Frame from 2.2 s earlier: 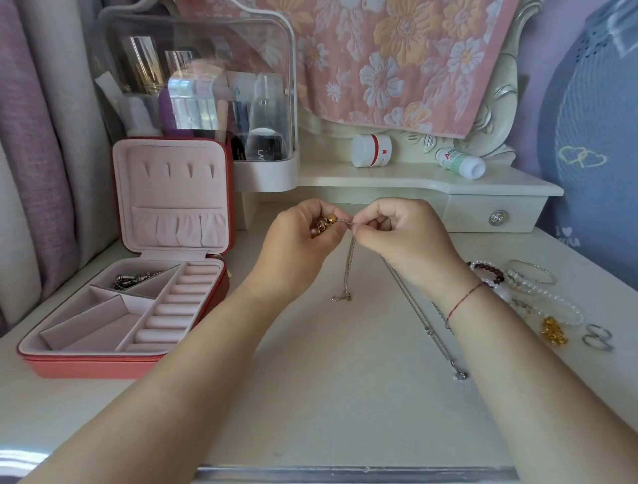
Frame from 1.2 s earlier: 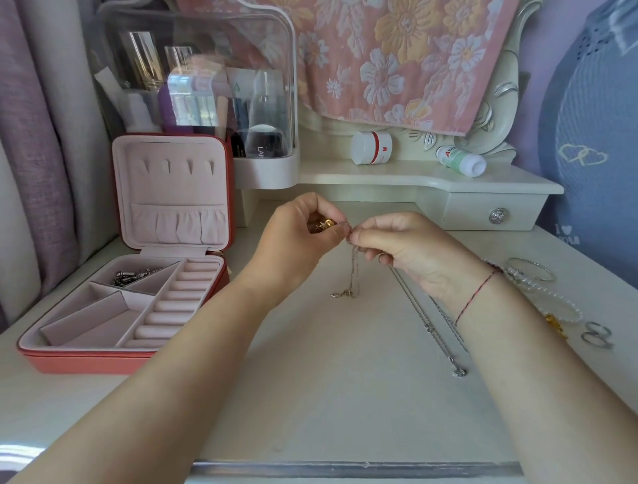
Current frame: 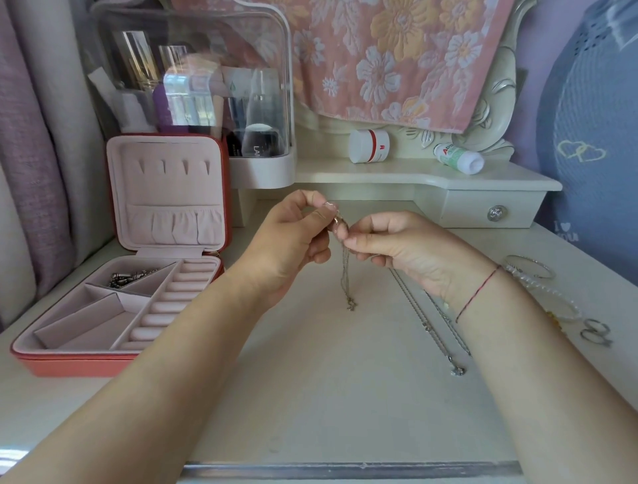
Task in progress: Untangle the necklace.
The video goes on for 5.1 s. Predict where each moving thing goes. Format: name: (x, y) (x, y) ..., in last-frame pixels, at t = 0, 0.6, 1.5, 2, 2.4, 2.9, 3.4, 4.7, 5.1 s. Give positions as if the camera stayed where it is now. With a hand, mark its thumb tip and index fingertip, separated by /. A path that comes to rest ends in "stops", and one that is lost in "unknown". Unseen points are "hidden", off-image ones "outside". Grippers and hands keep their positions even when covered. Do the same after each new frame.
tangled gold chain necklace: (345, 254) (350, 226) (319, 229) (330, 201) (317, 241) (313, 237) (315, 242) (313, 233) (306, 240)
left hand: (334, 207)/(327, 209) (332, 212)/(330, 226) (281, 166)/(281, 212) (280, 186)/(284, 207) (308, 189)/(291, 204) (336, 210)/(321, 207) (328, 209)/(317, 201) (284, 191)/(299, 196) (296, 199)/(316, 197)
right hand: (339, 241)/(344, 243) (364, 208)/(369, 216) (356, 204)/(368, 259) (385, 189)/(383, 211) (336, 255)/(354, 267) (340, 222)/(318, 203) (335, 248)/(315, 227) (375, 196)/(376, 211) (341, 248)/(347, 262)

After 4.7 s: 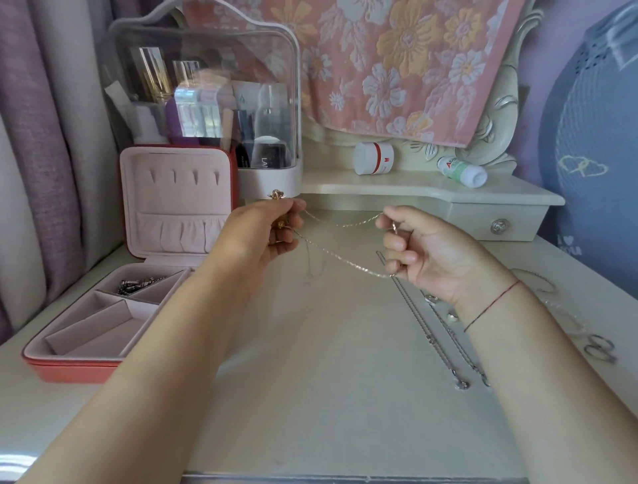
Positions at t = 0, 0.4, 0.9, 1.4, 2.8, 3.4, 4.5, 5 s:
tangled gold chain necklace: (319, 245) (312, 251) (329, 255) (329, 258) (355, 264) (359, 243) (337, 213) (325, 261)
left hand: (291, 202)/(306, 207) (303, 211)/(323, 209) (335, 217)/(351, 227) (342, 216)/(351, 226) (345, 233)/(347, 234) (342, 229)/(352, 237) (277, 173)/(290, 154) (271, 183)/(294, 172)
right hand: (381, 209)/(381, 224) (346, 259)/(352, 274) (339, 237)/(334, 237) (329, 250)/(338, 253) (349, 225)/(352, 239) (366, 207)/(370, 224) (407, 186)/(401, 201) (405, 205)/(415, 200)

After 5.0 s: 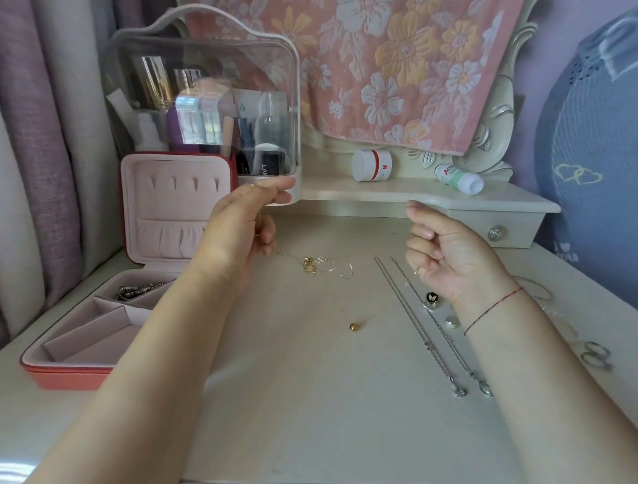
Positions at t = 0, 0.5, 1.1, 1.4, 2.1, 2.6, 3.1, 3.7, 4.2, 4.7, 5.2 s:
tangled gold chain necklace: (324, 267) (316, 283) (308, 302) (321, 302) (330, 266) (338, 253) (341, 257) (344, 263) (359, 267) (373, 240) (358, 264)
left hand: (271, 190)/(294, 179) (295, 187)/(297, 186) (304, 246)/(314, 265) (319, 298)/(305, 297) (329, 238)/(335, 240) (337, 226)/(341, 218) (339, 232)/(345, 212) (339, 236)/(340, 225) (349, 229)/(352, 251) (291, 211)/(282, 239) (297, 252)/(294, 280)
right hand: (403, 212)/(413, 207) (400, 222)/(406, 213) (342, 281)/(336, 277) (350, 275)/(344, 276) (336, 262)/(330, 257) (344, 241)/(350, 239) (362, 225)/(359, 229) (348, 224)/(364, 240) (388, 199)/(374, 197) (414, 185)/(390, 166) (366, 222)/(345, 228)

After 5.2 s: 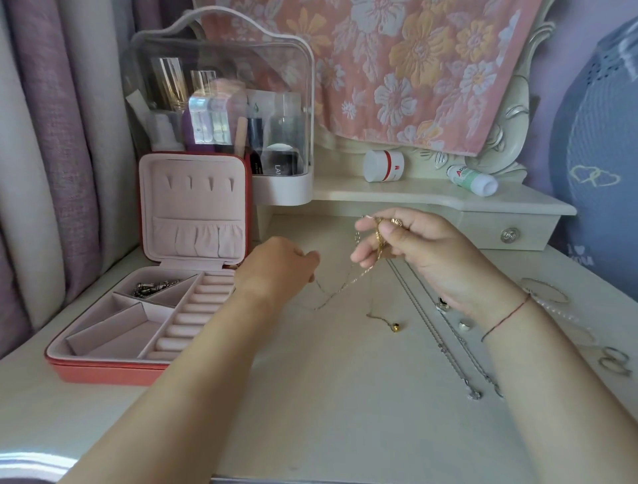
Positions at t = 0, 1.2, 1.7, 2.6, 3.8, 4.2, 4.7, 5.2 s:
tangled gold chain necklace: (372, 264) (367, 268) (365, 271) (371, 269) (375, 260) (373, 256) (361, 257) (364, 251)
left hand: (310, 252)/(307, 280) (356, 246)/(360, 251) (366, 248)/(362, 250) (352, 245)/(363, 255) (359, 220)/(377, 242) (342, 218)/(355, 222) (346, 210)/(357, 218) (323, 202)/(337, 211)
right hand: (380, 224)/(359, 229) (372, 231)/(375, 232) (368, 239)/(371, 224) (379, 226)/(393, 209) (397, 215)/(384, 199) (400, 221)/(383, 200) (375, 233)/(370, 231) (381, 225)/(395, 231)

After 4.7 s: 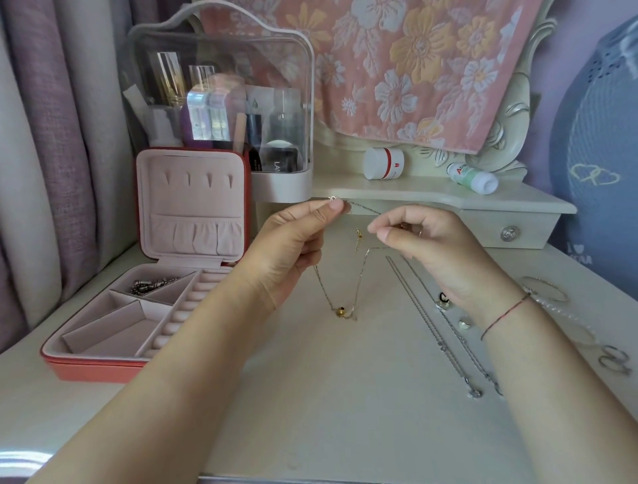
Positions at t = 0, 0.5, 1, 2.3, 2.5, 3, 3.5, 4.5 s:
tangled gold chain necklace: (361, 254) (364, 248) (351, 284) (363, 275) (367, 276) (363, 269) (368, 271) (368, 271)
left hand: (346, 207)/(357, 215) (323, 199)/(337, 208) (319, 195)/(326, 208) (310, 202)/(319, 209) (309, 200)/(323, 204) (329, 224)/(324, 226) (317, 246)/(343, 243) (350, 232)/(368, 248)
right hand: (375, 231)/(371, 229) (382, 222)/(396, 228) (384, 236)/(398, 224) (421, 186)/(431, 209) (447, 173)/(435, 187) (447, 170)/(407, 157) (463, 168)/(421, 151) (458, 170)/(441, 178)

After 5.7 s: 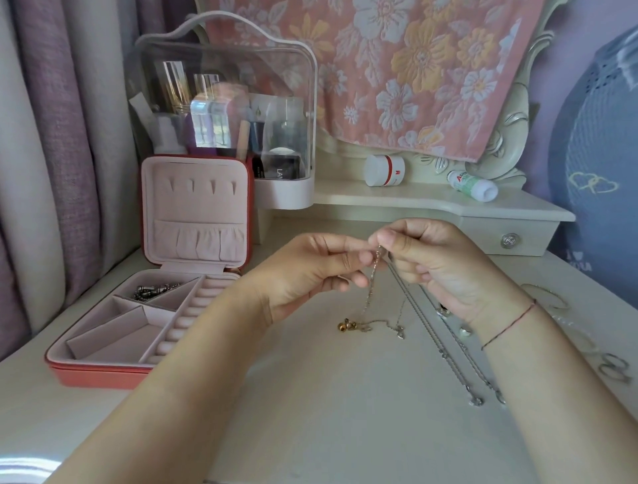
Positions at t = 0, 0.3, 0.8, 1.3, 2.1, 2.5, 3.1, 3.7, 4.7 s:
tangled gold chain necklace: (372, 289) (371, 295) (360, 296) (357, 299) (371, 246) (387, 239) (366, 252) (364, 274) (361, 269)
left hand: (372, 260)/(383, 254) (376, 271)/(384, 267) (364, 240)/(368, 258) (361, 231)/(367, 245) (365, 296)/(367, 294) (366, 280)/(365, 281) (352, 245)/(364, 254) (365, 254)/(357, 260) (338, 226)/(349, 239)
right hand: (382, 236)/(371, 244) (382, 233)/(379, 242) (381, 231)/(386, 243) (381, 224)/(363, 234) (412, 129)/(380, 131) (468, 93)/(430, 98) (390, 215)/(371, 200) (359, 249)/(355, 250) (365, 246)/(362, 248)

